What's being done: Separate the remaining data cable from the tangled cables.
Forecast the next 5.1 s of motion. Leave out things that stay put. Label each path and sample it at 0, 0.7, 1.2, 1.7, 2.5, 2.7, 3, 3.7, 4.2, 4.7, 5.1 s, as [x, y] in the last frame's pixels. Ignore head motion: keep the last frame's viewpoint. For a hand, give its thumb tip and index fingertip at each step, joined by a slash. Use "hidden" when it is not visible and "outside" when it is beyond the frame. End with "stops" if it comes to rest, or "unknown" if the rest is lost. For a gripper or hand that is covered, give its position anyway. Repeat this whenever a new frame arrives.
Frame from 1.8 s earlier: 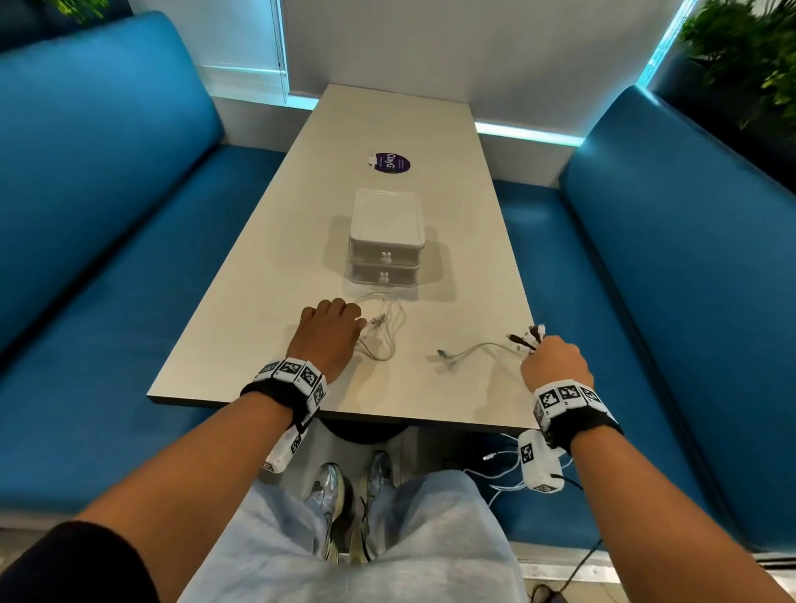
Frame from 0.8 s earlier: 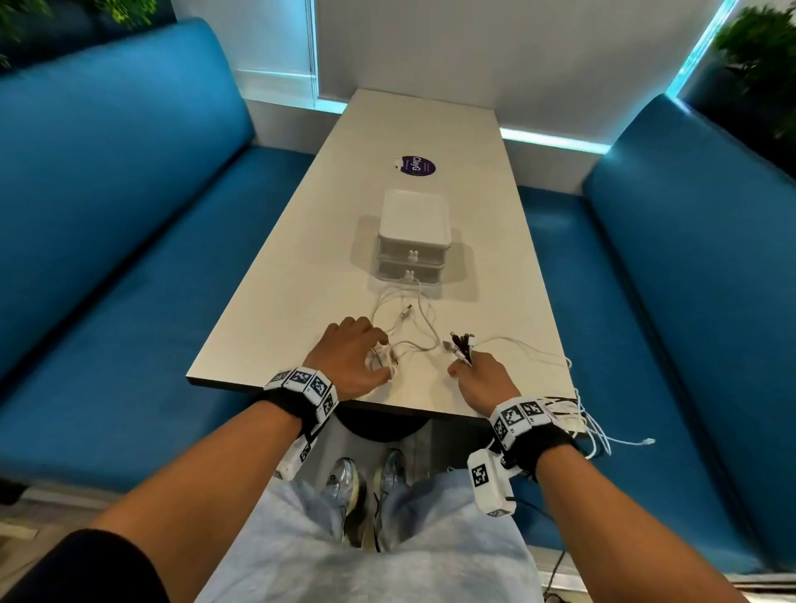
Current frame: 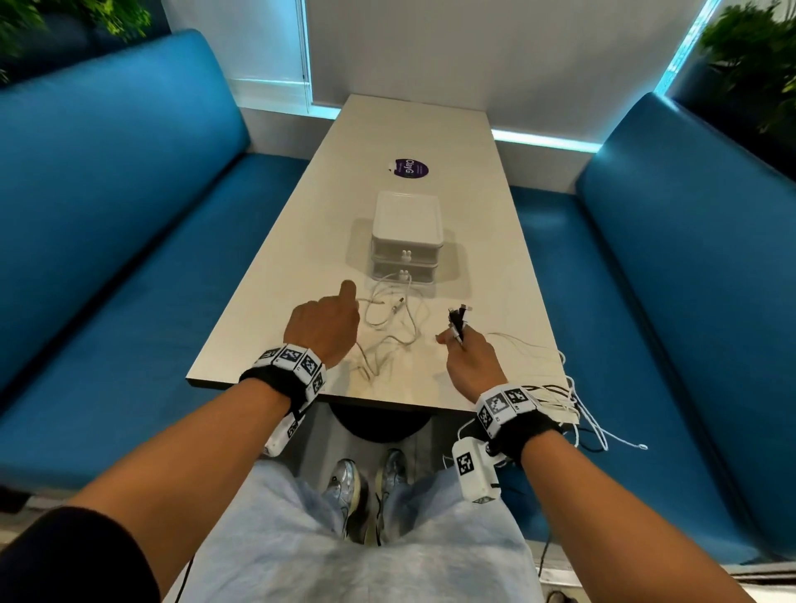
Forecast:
white data cable: [388, 318] [404, 308] [395, 336] [331, 354] [350, 330] [400, 346] [441, 363] [424, 354] [427, 346] [431, 353] [434, 340]
bundle of black and white cables: [458, 323] [455, 322] [490, 336] [457, 324] [455, 324] [512, 327] [469, 311] [495, 343] [447, 338] [474, 346] [450, 338]
left hand: [353, 304]/[345, 299] [434, 349]/[426, 350] [422, 367]/[394, 368] [432, 365]/[415, 360] [394, 351]/[396, 351] [378, 346]/[384, 345] [424, 346]/[411, 348] [390, 342]/[380, 354] [424, 350]/[418, 356] [394, 340]/[384, 352] [425, 346]/[424, 353]
right hand: [451, 332]/[437, 341] [451, 333]/[439, 342] [491, 349]/[493, 352] [448, 338]/[445, 356] [460, 338]/[467, 337] [525, 339]/[525, 340] [475, 329]/[479, 325] [502, 357]/[503, 354] [456, 357]/[447, 354] [487, 358]/[483, 349] [457, 365]/[445, 361]

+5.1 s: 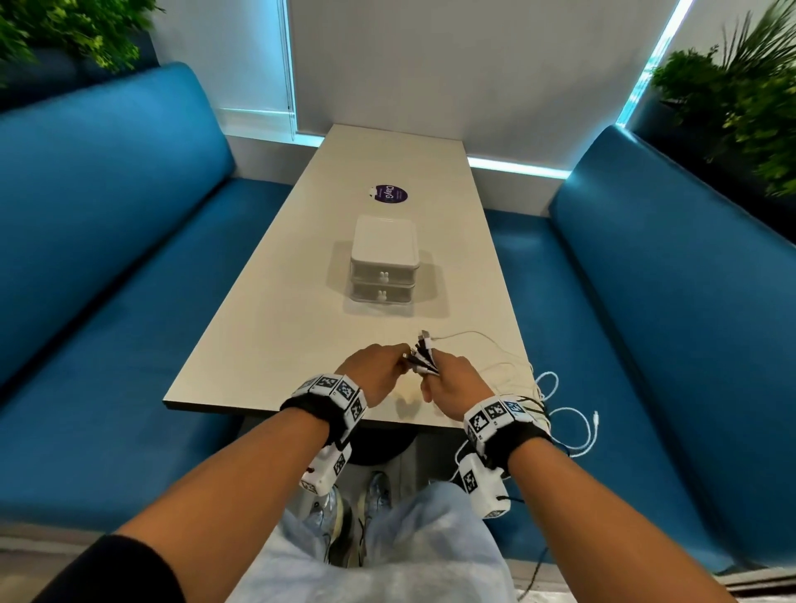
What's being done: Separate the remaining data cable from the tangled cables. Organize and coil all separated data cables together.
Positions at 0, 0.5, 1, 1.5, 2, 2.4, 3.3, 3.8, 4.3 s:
bundle of black and white cables: [424, 356] [452, 361] [426, 369] [430, 337] [413, 355] [414, 354] [385, 328] [407, 313] [408, 339]
left hand: [401, 364]/[400, 371] [375, 362]/[372, 373] [400, 369]/[400, 375] [444, 330]/[438, 301] [412, 323]/[399, 347] [419, 328]/[407, 353] [383, 330]/[358, 354] [411, 305]/[400, 338] [346, 286]/[355, 294]
right hand: [431, 382]/[420, 378] [459, 374]/[457, 366] [433, 384]/[428, 372] [439, 358]/[429, 350] [397, 368]/[405, 357] [389, 378]/[398, 354] [396, 341]/[405, 348] [407, 341]/[404, 353] [464, 393]/[463, 385]

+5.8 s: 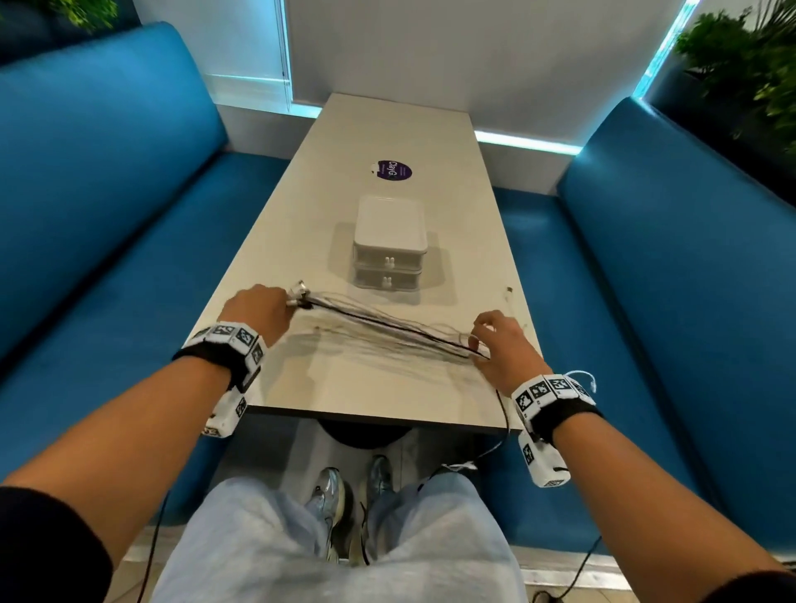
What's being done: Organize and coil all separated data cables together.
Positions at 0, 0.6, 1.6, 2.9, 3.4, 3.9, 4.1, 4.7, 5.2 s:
bundle of black and white cables: [391, 326] [389, 338] [406, 326] [389, 322] [376, 316] [407, 323] [406, 324] [403, 333] [407, 328]
left hand: [291, 305]/[275, 311] [248, 304]/[230, 321] [269, 278]/[243, 293] [273, 279]/[248, 298] [276, 269]/[249, 287] [287, 269]/[260, 286] [279, 266]/[250, 285] [280, 271]/[253, 288] [327, 273]/[295, 278]
right hand: [475, 360]/[472, 350] [506, 366]/[532, 343] [568, 363]/[563, 355] [490, 337]/[503, 304] [476, 362]/[489, 356] [520, 351]/[549, 358] [524, 372]/[552, 362] [583, 392]/[592, 398] [518, 337]/[539, 318]

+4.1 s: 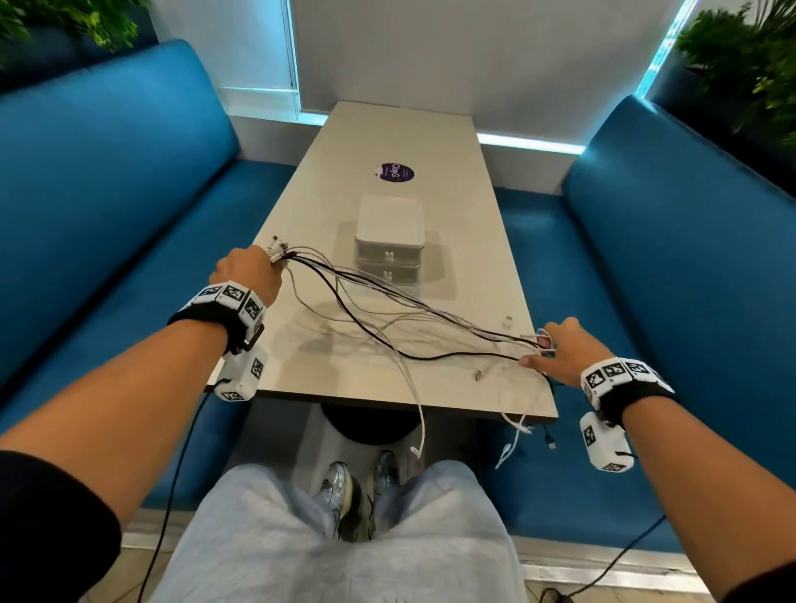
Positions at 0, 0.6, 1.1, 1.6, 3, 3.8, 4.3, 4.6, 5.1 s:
bundle of black and white cables: [404, 313] [402, 322] [406, 317] [379, 299] [330, 302] [317, 302] [379, 302] [397, 304] [402, 313]
left hand: [285, 260]/[259, 277] [287, 264]/[262, 280] [330, 265]/[300, 271] [351, 253]/[349, 243] [305, 228]/[308, 225] [267, 236]/[267, 230] [253, 217]/[256, 208] [250, 208]/[252, 201] [223, 207]/[224, 201]
right hand: [520, 359]/[546, 350] [578, 379]/[587, 385] [512, 325]/[533, 308] [368, 298]/[379, 254] [327, 320]/[338, 288] [326, 327]/[343, 331] [464, 355]/[484, 361] [536, 365]/[544, 370] [548, 368]/[579, 378]

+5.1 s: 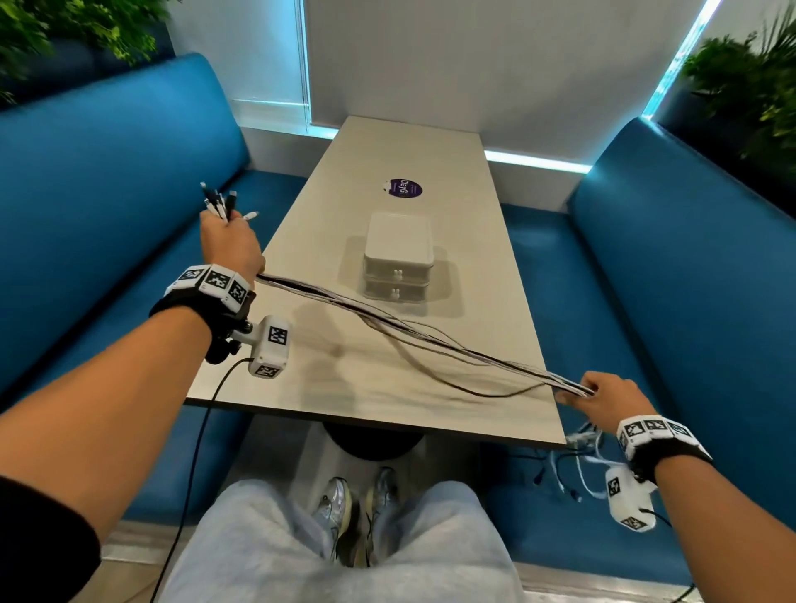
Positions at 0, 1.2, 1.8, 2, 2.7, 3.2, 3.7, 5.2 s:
bundle of black and white cables: [410, 333] [408, 330] [335, 334] [344, 345] [366, 334] [377, 332] [373, 324] [350, 334]
left hand: [235, 224]/[236, 217] [323, 239]/[325, 247] [303, 261]/[306, 279] [272, 269]/[275, 286] [374, 324]/[364, 350] [371, 345]/[373, 348] [372, 329]/[365, 337] [347, 297]/[352, 323]
right hand: [556, 393]/[587, 404] [475, 390]/[493, 318] [331, 348]/[352, 349] [372, 367]/[392, 380] [383, 331]/[398, 351] [385, 322]/[399, 342] [389, 324]/[398, 337] [385, 372]/[401, 393]

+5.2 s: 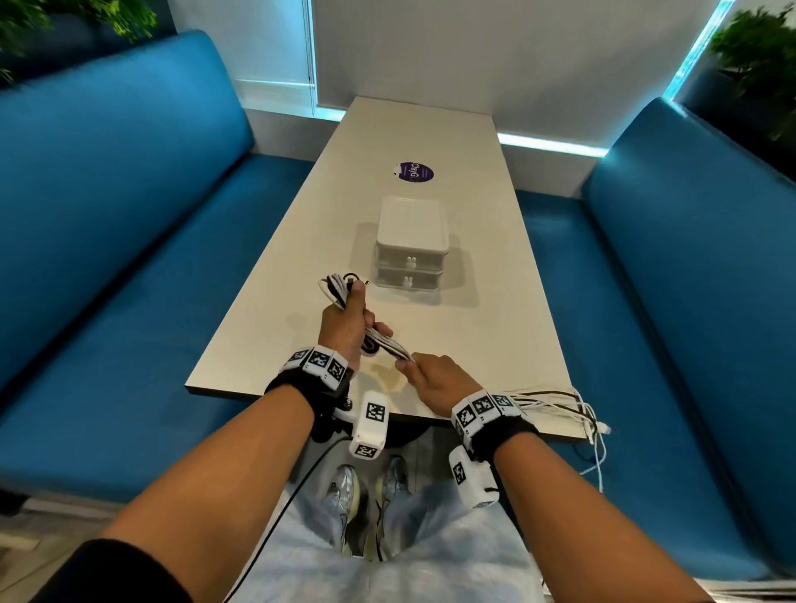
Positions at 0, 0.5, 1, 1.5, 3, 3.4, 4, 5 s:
bundle of black and white cables: [363, 323] [381, 334] [402, 355] [399, 349] [388, 331] [372, 323] [313, 302] [354, 309]
left hand: [360, 285]/[366, 312] [402, 313]/[396, 334] [403, 383]/[385, 369] [379, 361]/[380, 352] [412, 316]/[406, 339] [393, 285]/[389, 311] [314, 247]/[318, 269] [374, 268]/[370, 296]
right hand: [399, 363]/[416, 384] [385, 386]/[403, 395] [421, 359]/[436, 370] [415, 352]/[429, 362] [392, 367]/[395, 361] [400, 364]/[413, 381] [453, 373]/[482, 380] [373, 367]/[381, 363]

